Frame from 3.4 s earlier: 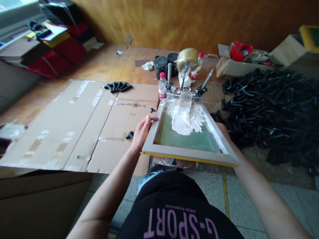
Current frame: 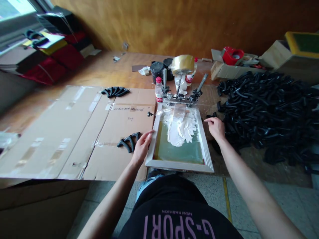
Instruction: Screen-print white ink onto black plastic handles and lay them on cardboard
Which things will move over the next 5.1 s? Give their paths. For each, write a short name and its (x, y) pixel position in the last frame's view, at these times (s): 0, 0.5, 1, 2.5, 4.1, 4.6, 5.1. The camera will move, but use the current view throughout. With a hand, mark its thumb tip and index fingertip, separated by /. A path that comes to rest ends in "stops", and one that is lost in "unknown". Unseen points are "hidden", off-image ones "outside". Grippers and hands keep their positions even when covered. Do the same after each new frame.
screen-printing frame with green mesh: (179, 137) (187, 120) (178, 138) (200, 96) (181, 136) (177, 137) (177, 136)
ink-covered squeegee: (180, 112) (180, 112) (180, 112) (180, 112) (180, 112) (177, 139) (180, 139)
black plastic handle: hidden (179, 137) hidden (179, 136) (121, 149) stops
left hand: (151, 134)/(154, 132) (144, 110)/(154, 110) (155, 138)/(151, 131) (144, 104)/(155, 104) (149, 131)/(154, 130) (156, 141)/(154, 136) (156, 141)/(153, 135)
right hand: (209, 122)/(204, 123) (170, 156)/(168, 143) unknown

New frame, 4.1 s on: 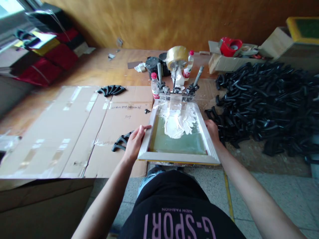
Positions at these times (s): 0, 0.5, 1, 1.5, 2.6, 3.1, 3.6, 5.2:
screen-printing frame with green mesh: (177, 131) (175, 132) (175, 132) (189, 101) (188, 87) (188, 87) (179, 131) (196, 100)
ink-covered squeegee: (175, 104) (172, 134) (174, 134) (174, 85) stops
black plastic handle: hidden hidden hidden (174, 133) (117, 153) (115, 154) stops
black plastic handle: hidden hidden hidden hidden (203, 130) (172, 133) hidden (174, 133)
left hand: (144, 127)/(150, 127) (154, 137)/(152, 133) (154, 137)/(151, 132) (134, 95)/(144, 95) (124, 150)/(125, 156) (130, 110)/(135, 113) (141, 124)/(149, 123) (132, 92)/(145, 93)
right hand: (201, 123)/(197, 121) (178, 133)/(176, 135) (175, 135)/(172, 133) unknown

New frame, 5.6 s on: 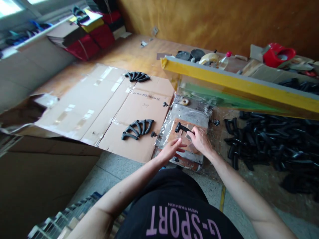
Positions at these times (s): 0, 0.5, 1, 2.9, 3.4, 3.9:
black plastic handle: (149, 126) (149, 126) (147, 122) (127, 112) (127, 112) (147, 122)
black plastic handle: (139, 129) (139, 129) (139, 129) (135, 119) (131, 119) (132, 117)
black plastic handle: (134, 131) (134, 131) (134, 131) (132, 120) (128, 119) (128, 118)
black plastic handle: (129, 135) (129, 135) (129, 135) (125, 121) (121, 119) (122, 118)
black plastic handle: (183, 129) (140, 138) (118, 144) (112, 120) (111, 119) (110, 117)
left hand: (183, 137)/(185, 139) (159, 137)/(162, 144) (127, 141)/(136, 146) (142, 130)/(138, 126) (137, 129)/(135, 125) (140, 127)/(136, 123)
right hand: (188, 132)/(190, 135) (160, 142)/(160, 143) (143, 131)/(142, 128) unknown

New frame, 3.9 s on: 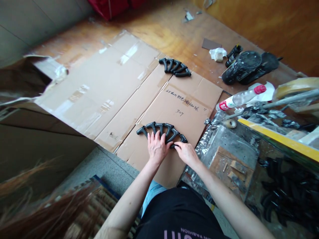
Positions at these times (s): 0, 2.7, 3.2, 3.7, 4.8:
black plastic handle: (181, 140) (176, 86) stops
black plastic handle: (174, 135) (172, 83) stops
black plastic handle: (168, 131) (168, 81) stops
black plastic handle: (161, 129) (164, 79) stops
black plastic handle: (154, 129) (159, 78) stops
black plastic handle: (144, 131) (155, 77) stops
crumpled white cloth: hidden (275, 130) (270, 127) (304, 170) (220, 175)
right hand: (176, 147)/(174, 144) (276, 140)/(269, 134) (274, 127)/(268, 127) (312, 177)/(301, 169) (221, 175)/(221, 176)

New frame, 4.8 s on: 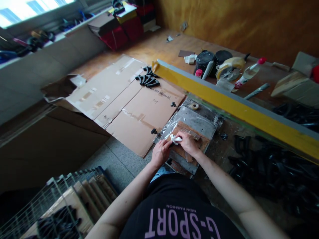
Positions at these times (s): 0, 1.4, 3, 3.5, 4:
crumpled white cloth: (175, 139) (174, 137) (241, 125) hidden hidden
right hand: (176, 139)/(176, 140) (174, 140)/(177, 138) (236, 125)/(234, 124) (262, 129)/(269, 130) (251, 143)/(249, 140)

